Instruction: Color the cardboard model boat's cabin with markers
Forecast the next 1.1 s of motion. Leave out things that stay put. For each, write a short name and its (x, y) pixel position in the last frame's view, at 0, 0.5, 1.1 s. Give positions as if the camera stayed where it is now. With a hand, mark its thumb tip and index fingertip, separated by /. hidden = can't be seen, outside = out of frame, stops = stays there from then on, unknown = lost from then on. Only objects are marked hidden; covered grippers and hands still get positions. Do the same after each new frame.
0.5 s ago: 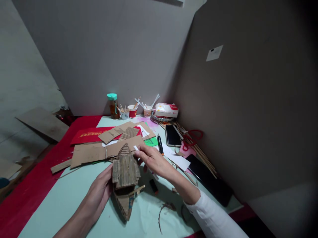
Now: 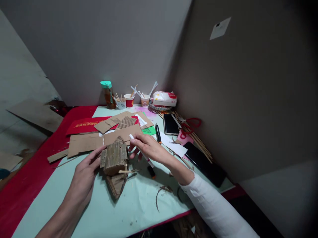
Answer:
cardboard model boat: (117, 165) (115, 172) (115, 172)
white marker with pink band: (142, 151) (156, 128) (128, 145)
left hand: (109, 155)/(106, 147) (79, 142)/(78, 141) (105, 169)/(104, 186)
right hand: (125, 139)/(132, 149) (157, 107)/(157, 115) (133, 119)/(137, 136)

